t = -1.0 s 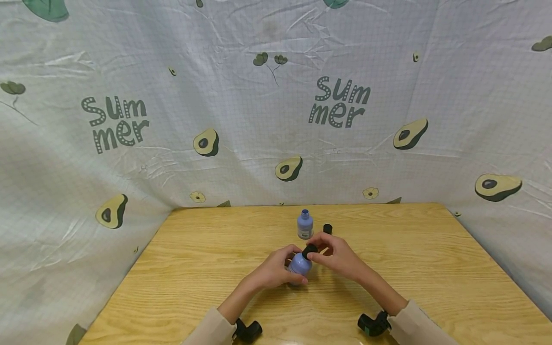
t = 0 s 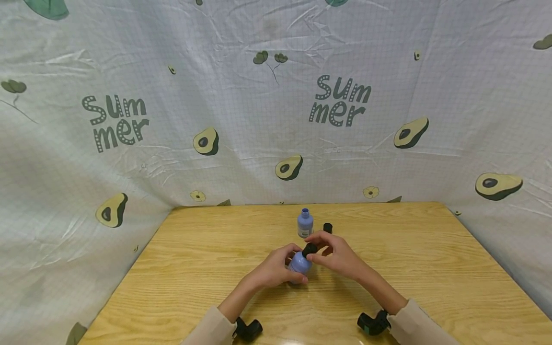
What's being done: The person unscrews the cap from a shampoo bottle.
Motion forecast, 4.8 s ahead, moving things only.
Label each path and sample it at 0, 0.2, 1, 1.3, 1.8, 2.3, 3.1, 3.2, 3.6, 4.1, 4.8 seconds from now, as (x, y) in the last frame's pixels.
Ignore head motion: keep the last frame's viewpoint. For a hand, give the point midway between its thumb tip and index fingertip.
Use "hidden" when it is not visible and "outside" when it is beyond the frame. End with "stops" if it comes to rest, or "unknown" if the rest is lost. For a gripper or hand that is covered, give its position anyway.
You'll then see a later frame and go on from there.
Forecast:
small blue shampoo bottle: (299, 267) (299, 267) (300, 267) (300, 267) (293, 261) (281, 247) (259, 228) stops
left hand: (303, 267) (303, 266) (303, 266) (302, 266) (296, 260) (285, 244) (258, 223) stops

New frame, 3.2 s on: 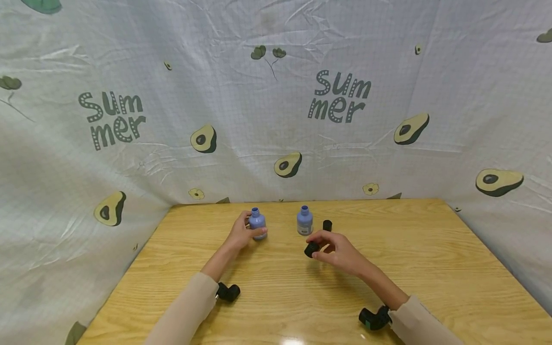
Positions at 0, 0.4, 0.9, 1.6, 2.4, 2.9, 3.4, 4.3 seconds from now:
black bottle cap: (311, 249) (312, 250) (312, 250) (310, 250) (286, 233) (280, 228) stops
right hand: (305, 248) (305, 248) (304, 249) (303, 249) (281, 232) (274, 228) stops

